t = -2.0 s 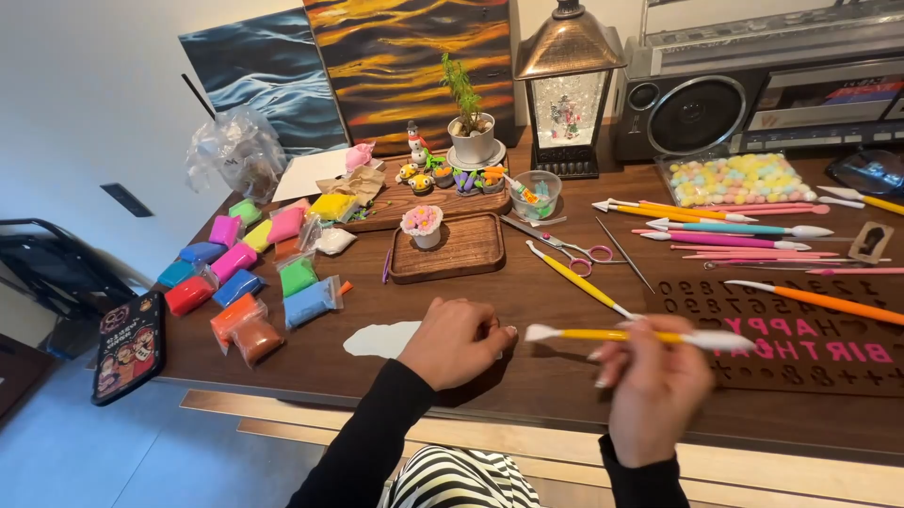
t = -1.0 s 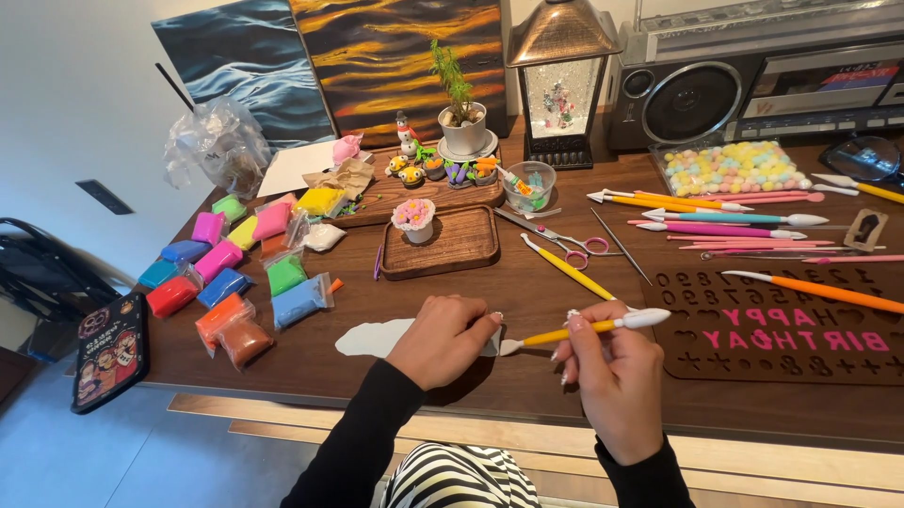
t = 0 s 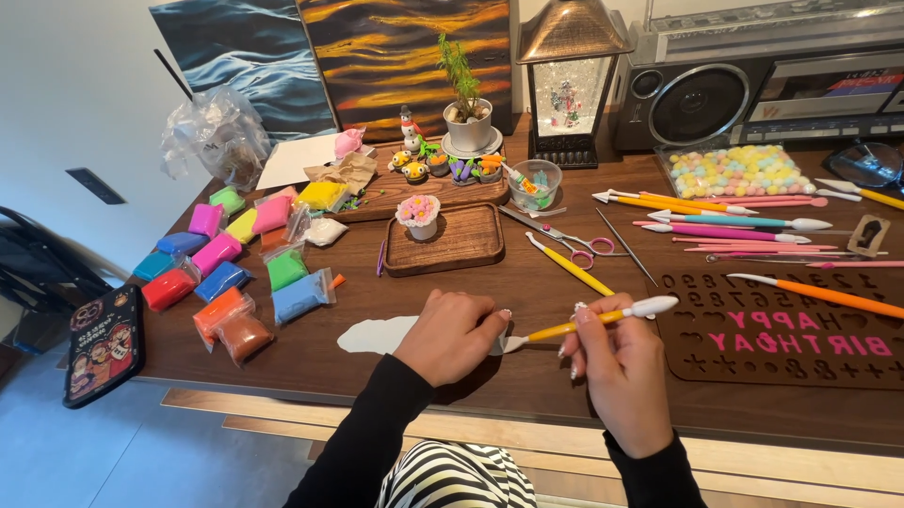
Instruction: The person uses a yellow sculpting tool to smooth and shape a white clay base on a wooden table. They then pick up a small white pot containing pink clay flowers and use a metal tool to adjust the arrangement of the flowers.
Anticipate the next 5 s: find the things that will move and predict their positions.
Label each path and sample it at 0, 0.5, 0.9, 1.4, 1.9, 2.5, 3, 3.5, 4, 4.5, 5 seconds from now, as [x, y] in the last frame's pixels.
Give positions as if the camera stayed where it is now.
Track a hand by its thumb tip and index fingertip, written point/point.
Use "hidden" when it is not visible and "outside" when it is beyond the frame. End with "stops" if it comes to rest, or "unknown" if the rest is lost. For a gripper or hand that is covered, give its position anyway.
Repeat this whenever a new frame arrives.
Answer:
yellow sculpting tool with flat white tip: [589, 322] [598, 320] [590, 322] [604, 325] [597, 317] [605, 321] [587, 324] [605, 319] [633, 320] [594, 322] [592, 320]
left hand: [504, 308]/[473, 339] [507, 314]/[477, 341] [505, 320]/[482, 343] [503, 311]/[473, 340] [486, 303]/[454, 337] [472, 297]/[451, 335] [474, 299]/[453, 339] [520, 349]/[480, 345] [498, 322]/[481, 342] [500, 325]/[480, 344] [493, 322]/[474, 343]
right hand: [582, 310]/[577, 326] [588, 308]/[587, 326] [582, 310]/[580, 327] [595, 313]/[590, 330] [592, 309]/[590, 318] [597, 308]/[594, 326] [575, 315]/[575, 335] [600, 308]/[596, 318] [637, 303]/[631, 320] [585, 312]/[584, 324] [587, 308]/[581, 319]

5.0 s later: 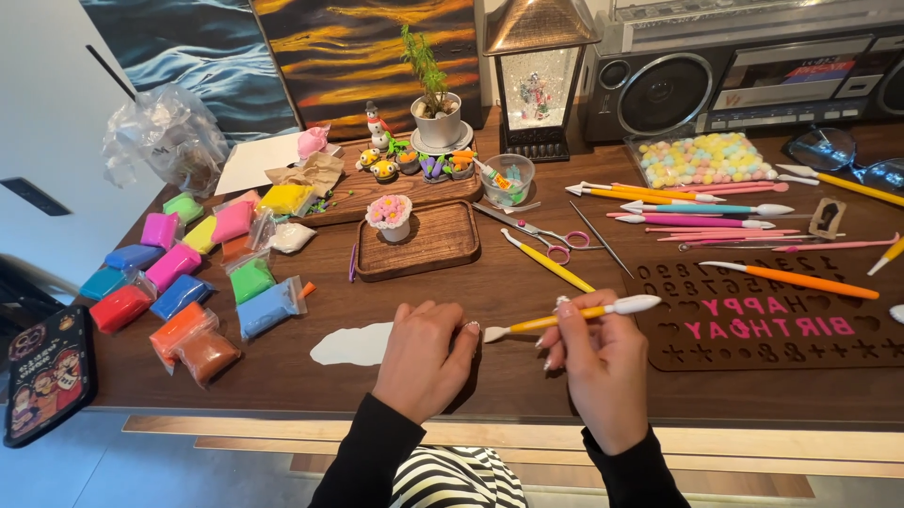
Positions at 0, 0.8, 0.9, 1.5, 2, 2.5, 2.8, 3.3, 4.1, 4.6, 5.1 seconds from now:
yellow sculpting tool with flat white tip: [571, 317] [586, 318] [586, 319] [573, 316] [560, 315] [563, 321] [551, 323] [552, 321] [551, 314] [560, 324] [548, 328]
right hand: [565, 305]/[560, 317] [583, 301]/[582, 319] [583, 301]/[582, 319] [564, 305]/[559, 315] [553, 303]/[550, 317] [560, 309]/[555, 322] [544, 314]/[541, 328] [545, 315]/[542, 325] [542, 304]/[540, 316] [556, 310]/[557, 332] [540, 316]/[539, 336]

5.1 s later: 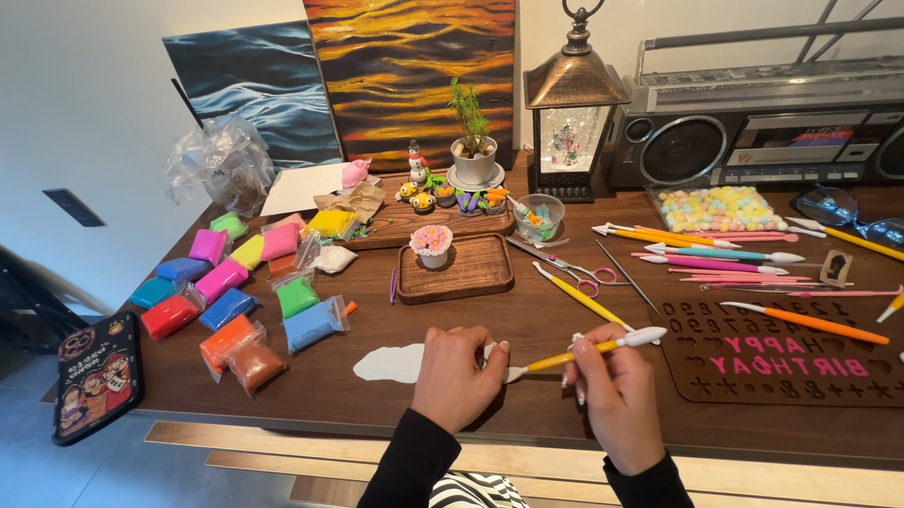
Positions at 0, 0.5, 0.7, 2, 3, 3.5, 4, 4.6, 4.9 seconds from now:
yellow sculpting tool with flat white tip: [585, 353] [593, 346] [583, 342] [589, 349] [589, 344] [570, 333] [589, 337] [568, 341] [579, 343]
right hand: [577, 341]/[576, 360] [588, 335]/[585, 350] [574, 332]/[572, 348] [582, 340]/[576, 353] [582, 334]/[582, 350] [561, 326]/[565, 341] [582, 324]/[584, 343] [558, 332]/[562, 349] [573, 329]/[576, 351]

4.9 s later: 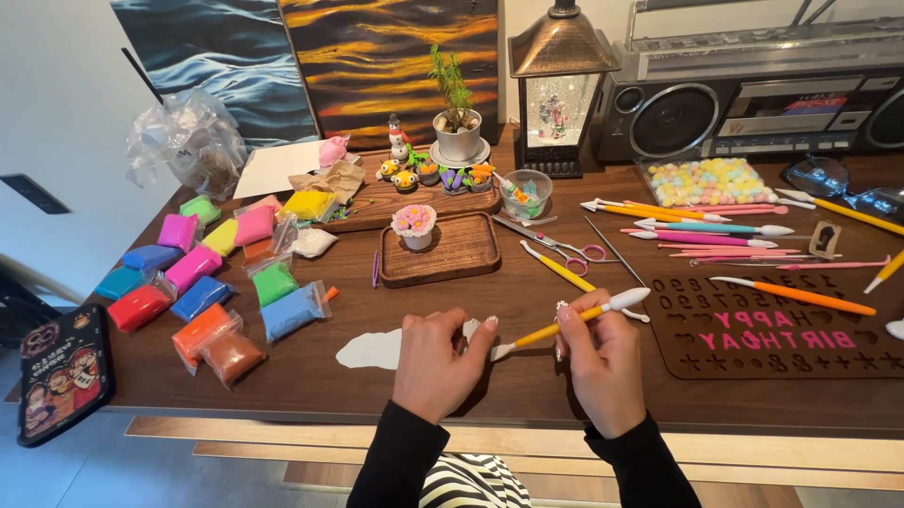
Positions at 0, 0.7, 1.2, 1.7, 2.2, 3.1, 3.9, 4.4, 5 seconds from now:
yellow sculpting tool with flat white tip: [569, 323] [572, 322] [559, 317] [562, 309] [547, 322] [549, 330] [543, 332] [553, 326] [551, 317]
left hand: [493, 319]/[459, 355] [475, 316]/[445, 351] [475, 316]/[445, 351] [471, 316]/[439, 350] [464, 311]/[437, 350] [470, 313]/[438, 353] [469, 327]/[437, 356] stops
right hand: [563, 309]/[566, 331] [563, 311]/[565, 330] [546, 310]/[547, 327] [554, 299]/[554, 313] [537, 314]/[539, 331] [539, 321]/[540, 341] [529, 325]/[532, 348] [540, 317]/[541, 338] [542, 308]/[543, 326]

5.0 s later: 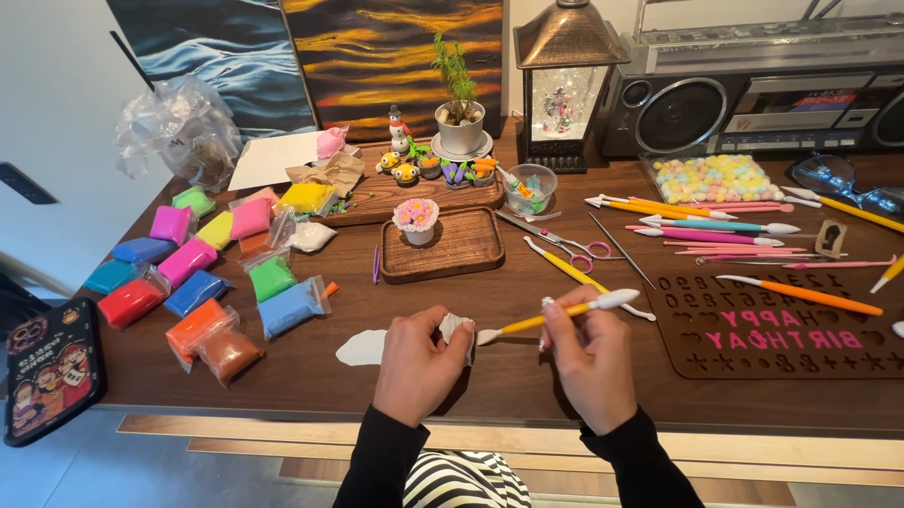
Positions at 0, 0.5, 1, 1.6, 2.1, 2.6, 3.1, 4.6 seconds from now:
yellow sculpting tool with flat white tip: [557, 316] [561, 322] [543, 324] [538, 327] [561, 317] [545, 307] [540, 319] [530, 320]
flattened white clay strip: [407, 344] [406, 344] [405, 343] [405, 344] [415, 342] [423, 339] stops
left hand: [468, 322]/[437, 354] [467, 320]/[437, 352] [467, 320]/[441, 353] [465, 318]/[439, 350] [452, 317]/[423, 352] [452, 317]/[425, 352] [448, 311]/[421, 352] [450, 319]/[426, 355]
right hand: [547, 306]/[549, 325] [550, 311]/[554, 333] [530, 319]/[532, 337] [524, 321]/[527, 341] [552, 305]/[555, 323] [533, 298]/[536, 314] [527, 311]/[525, 329] [515, 316]/[517, 331]

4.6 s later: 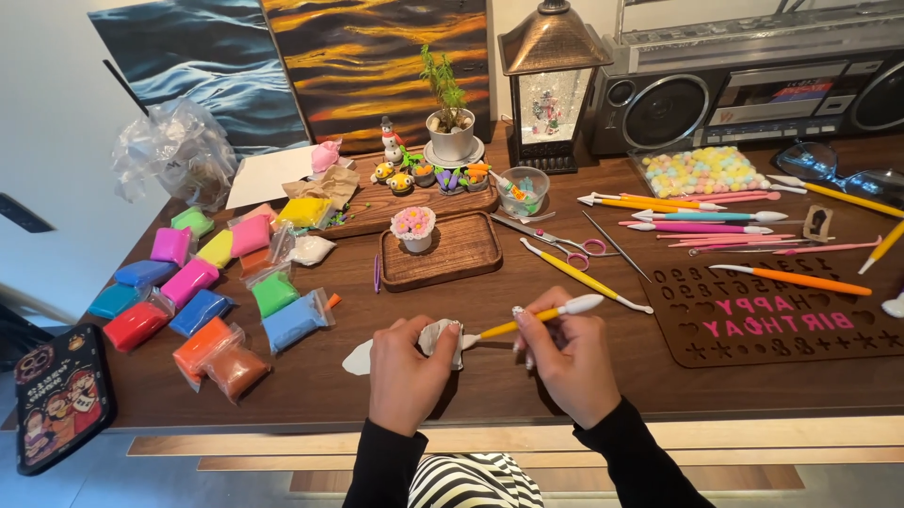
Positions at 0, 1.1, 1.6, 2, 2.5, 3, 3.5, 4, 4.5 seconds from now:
yellow sculpting tool with flat white tip: [531, 320] [527, 323] [523, 326] [533, 311] [530, 312] [515, 328] [507, 334] [510, 316] [507, 324]
flattened white clay strip: [431, 343] [422, 340] [419, 337] [424, 338] [423, 340] [419, 338] [417, 337] [414, 338] [409, 340]
left hand: [453, 324]/[432, 361] [439, 319]/[423, 358] [435, 317]/[419, 356] [470, 321]/[419, 365] [447, 326]/[417, 361] [439, 332]/[428, 350] [439, 324]/[414, 358] [430, 323]/[418, 355] [418, 324]/[413, 352]
right hand: [516, 317]/[519, 332] [516, 316]/[521, 335] [511, 321]/[514, 336] [518, 308]/[519, 321] [520, 305]/[520, 319] [502, 320]/[504, 331] [495, 331]/[499, 344] [497, 314]/[500, 327] [496, 318]/[501, 334]

